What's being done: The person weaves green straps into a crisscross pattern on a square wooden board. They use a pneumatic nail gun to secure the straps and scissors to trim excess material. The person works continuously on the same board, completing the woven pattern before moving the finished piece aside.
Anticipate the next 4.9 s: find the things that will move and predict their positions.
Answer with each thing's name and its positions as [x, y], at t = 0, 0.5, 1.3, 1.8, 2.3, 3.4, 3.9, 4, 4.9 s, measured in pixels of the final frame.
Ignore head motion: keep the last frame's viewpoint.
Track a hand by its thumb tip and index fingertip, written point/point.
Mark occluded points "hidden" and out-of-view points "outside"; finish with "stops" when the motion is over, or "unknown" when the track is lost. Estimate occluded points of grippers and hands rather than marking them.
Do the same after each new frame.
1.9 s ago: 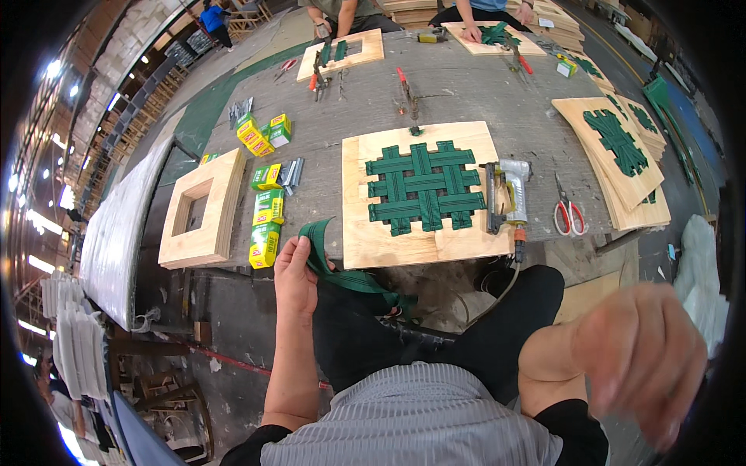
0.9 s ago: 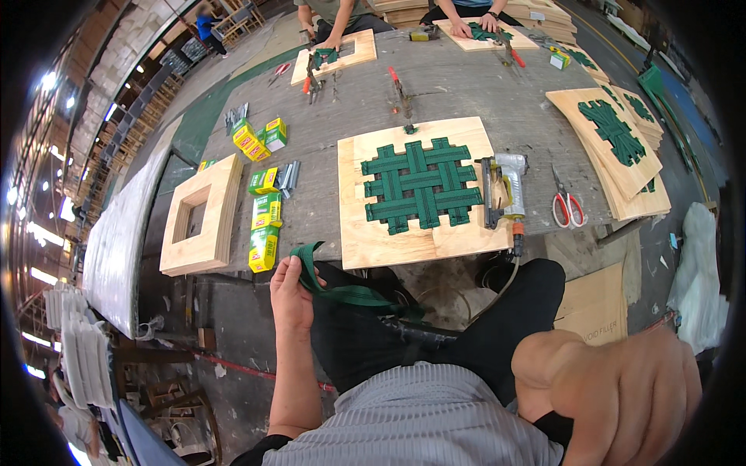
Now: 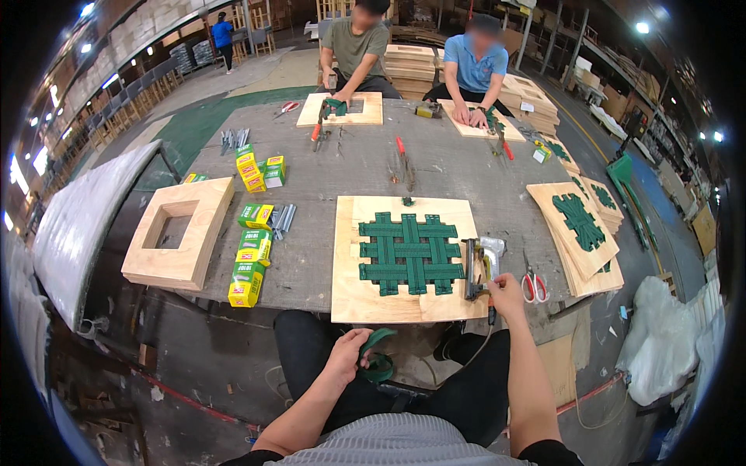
square plywood board with woven green straps: [408, 256] [407, 259] [411, 259] [398, 257] [379, 265] [375, 258] [372, 262] [373, 261] [392, 259]
long green webbing strap: [375, 349] [364, 351] [359, 359] [376, 358] [369, 369] [368, 360] [367, 363] [368, 363] [348, 354]
silver pneumatic staple gun: [486, 262] [504, 256] [516, 250] [516, 256] stops
left hand: [363, 331]/[369, 334] [346, 320]/[359, 327] [336, 321]/[347, 329] [318, 320]/[329, 330] [311, 328]/[320, 338] [312, 319]/[323, 330] [313, 322]/[321, 333] [312, 325]/[319, 335] [328, 311]/[335, 325]
right hand: [487, 279]/[494, 279] [495, 260]/[508, 256] [513, 256]/[524, 252] [503, 323]/[502, 322] [469, 328]/[468, 326] [492, 331]/[490, 330] [470, 329]/[474, 327] [471, 329]/[474, 328] [538, 338]/[535, 339]

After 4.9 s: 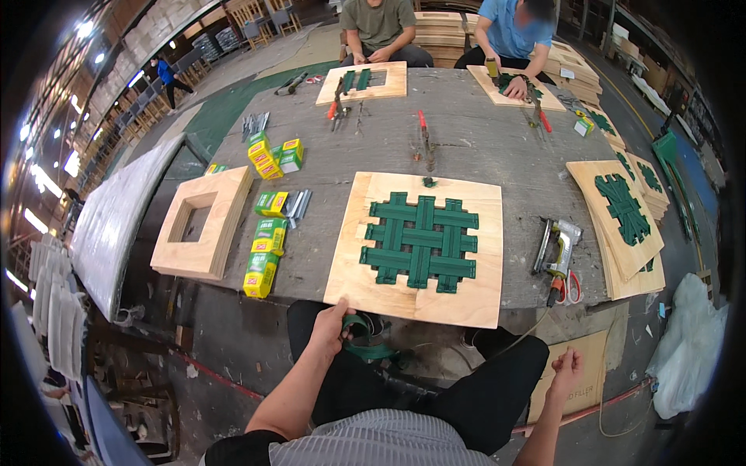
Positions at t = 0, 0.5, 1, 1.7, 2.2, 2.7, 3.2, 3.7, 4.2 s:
long green webbing strap: [364, 344] [402, 282] [472, 284] [473, 278] [479, 282] [467, 296] [458, 271] [454, 275] [451, 273]
left hand: [346, 299]/[354, 313] [392, 248]/[383, 214] [436, 243]/[430, 243] [417, 230]/[418, 230] [416, 229]/[417, 228] [391, 205]/[391, 206] [403, 188]/[398, 183] [390, 193]/[391, 198] [397, 203]/[400, 206]
right hand: [571, 348]/[568, 348] [408, 338]/[409, 326] [508, 310]/[514, 296] [432, 258]/[432, 255] [429, 224]/[426, 243] [432, 247]/[429, 251] [487, 313]/[501, 310] [471, 248]/[473, 245] [409, 200]/[405, 194]

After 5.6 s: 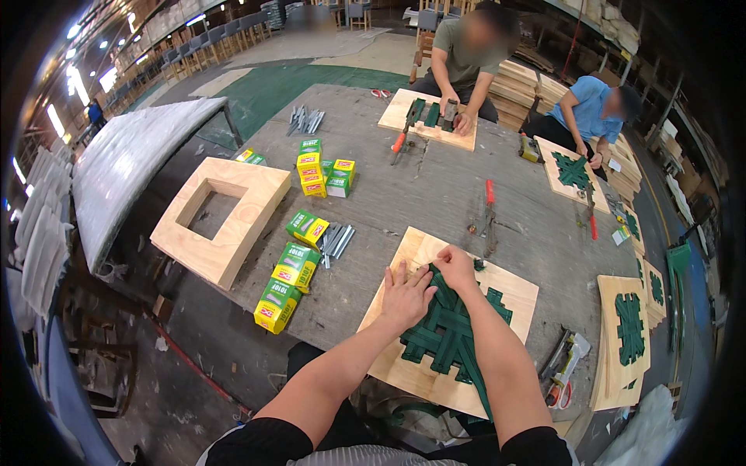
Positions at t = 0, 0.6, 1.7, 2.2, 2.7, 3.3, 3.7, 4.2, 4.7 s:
square plywood board with woven green straps: [449, 323] [449, 323] [449, 323] [449, 323] [449, 323] [449, 323] [449, 323] [446, 321] [427, 314]
long green webbing strap: [466, 355] [489, 368] [460, 359] [452, 354] [453, 358] [453, 358] [462, 367] [467, 390] [467, 390]
silver pneumatic staple gun: [565, 361] [564, 351] [452, 276] [441, 276] [442, 280] [446, 281] [460, 282] [550, 346] [551, 349]
left hand: [432, 287]/[428, 269] [425, 285]/[421, 269] [432, 287]/[427, 271] [430, 286]/[426, 270] [425, 291]/[424, 283] [424, 290]/[424, 280] [424, 288]/[425, 279] [401, 355]/[401, 340] [369, 316]/[366, 301]
right hand: [437, 257]/[440, 254] [558, 349]/[568, 358] [437, 267]/[443, 265] [432, 268]/[440, 273] [429, 273]/[436, 275] [434, 274]/[440, 276] [444, 271]/[449, 269] [560, 315]/[555, 322] [504, 377]/[510, 377]

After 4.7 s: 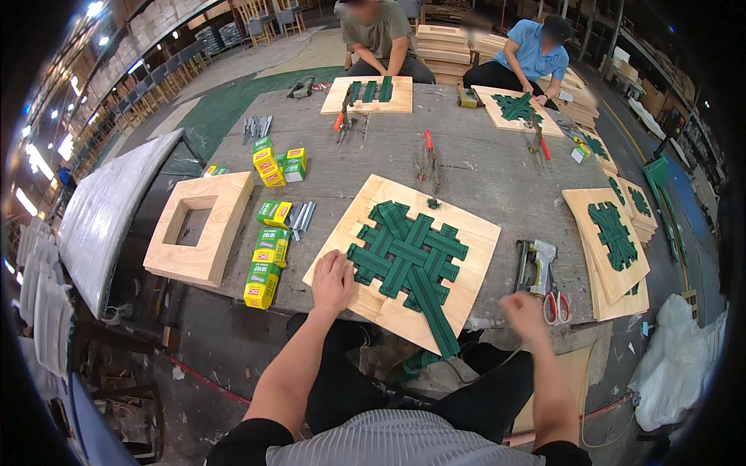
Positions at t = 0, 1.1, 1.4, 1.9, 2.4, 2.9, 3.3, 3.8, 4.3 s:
long green webbing strap: [428, 303] [449, 333] [448, 317] [462, 327] [467, 333] [454, 324] [440, 313] stops
left hand: [352, 269]/[347, 255] [471, 358]/[479, 378] [442, 356]/[433, 358] [438, 314]/[441, 293] [434, 311]/[436, 292] [434, 311]/[435, 296] [432, 379]/[432, 366] [453, 359]/[464, 344] [446, 352]/[451, 342]
right hand: [500, 306]/[508, 307] [460, 310]/[445, 318] [437, 300]/[430, 309] [449, 341]/[441, 354] [452, 363]/[446, 377] [449, 365]/[447, 378] [446, 358]/[447, 363] [441, 362]/[440, 361] [475, 341]/[476, 339]

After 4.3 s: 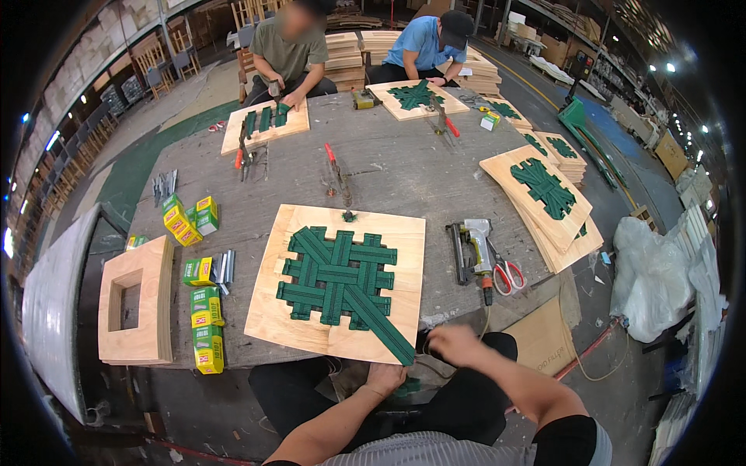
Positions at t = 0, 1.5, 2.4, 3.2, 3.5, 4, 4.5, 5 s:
long green webbing strap: [382, 330] [398, 318] [396, 314] [397, 334] [364, 328] [366, 331] [367, 331] [361, 335]
silver pneumatic staple gun: [473, 248] [414, 330] [407, 337] [430, 333] [410, 331] [404, 331] [389, 335] [450, 300]
left hand: [411, 359]/[412, 347] [421, 357]/[421, 335] [422, 356]/[422, 342] [410, 336]/[421, 346] [363, 281]/[374, 293] [365, 284]/[377, 296] [365, 283]/[378, 296] [360, 284]/[371, 297]
right hand: [435, 339]/[435, 336] [403, 336]/[408, 334] [401, 346]/[405, 340] [425, 336]/[429, 297] [406, 335]/[407, 303] [402, 338]/[404, 306] [395, 343]/[393, 308] [451, 278]/[453, 279]

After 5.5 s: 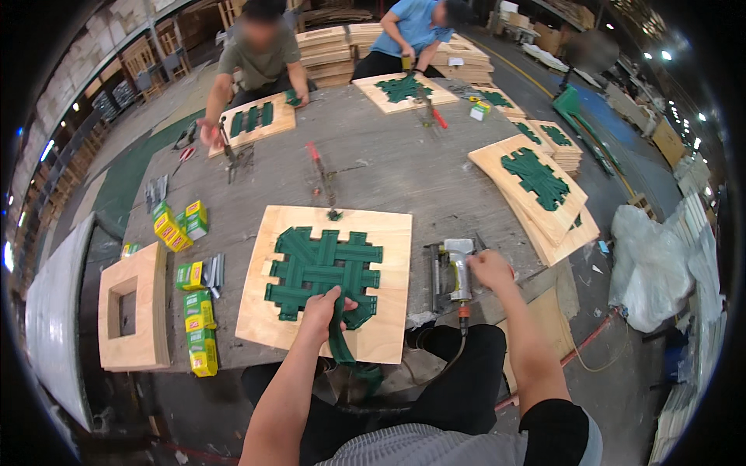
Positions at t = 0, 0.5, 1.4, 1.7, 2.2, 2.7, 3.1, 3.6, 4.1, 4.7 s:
long green webbing strap: [338, 332] [349, 334] [344, 336] [343, 338] [346, 342] [313, 377] [308, 379] [298, 321] stops
red-and-white handled scissors: [483, 250] [522, 255] [395, 308] [395, 308] [394, 315] [484, 256] [493, 253] stops
red-handled toggle clamp: [321, 171] [321, 171] [321, 171] [321, 171] [321, 171] [321, 171] [321, 171] [321, 171] [333, 173] [312, 153]
left hand: [340, 284]/[349, 299] [347, 292]/[355, 308] [351, 307]/[355, 324] [352, 309]/[357, 325] [352, 319]/[357, 333] [307, 370]/[316, 366] [297, 366]/[306, 362] [288, 285]/[283, 266] [293, 294]/[292, 273] [293, 287]/[289, 268]
right hand: [468, 261]/[480, 259] [509, 257]/[513, 233] [411, 310]/[397, 299] [409, 311]/[395, 301] [398, 321]/[388, 309] [475, 261]/[482, 244] [459, 277]/[471, 271] [432, 222]/[436, 214] [311, 150]/[318, 142] [319, 112]/[322, 117]

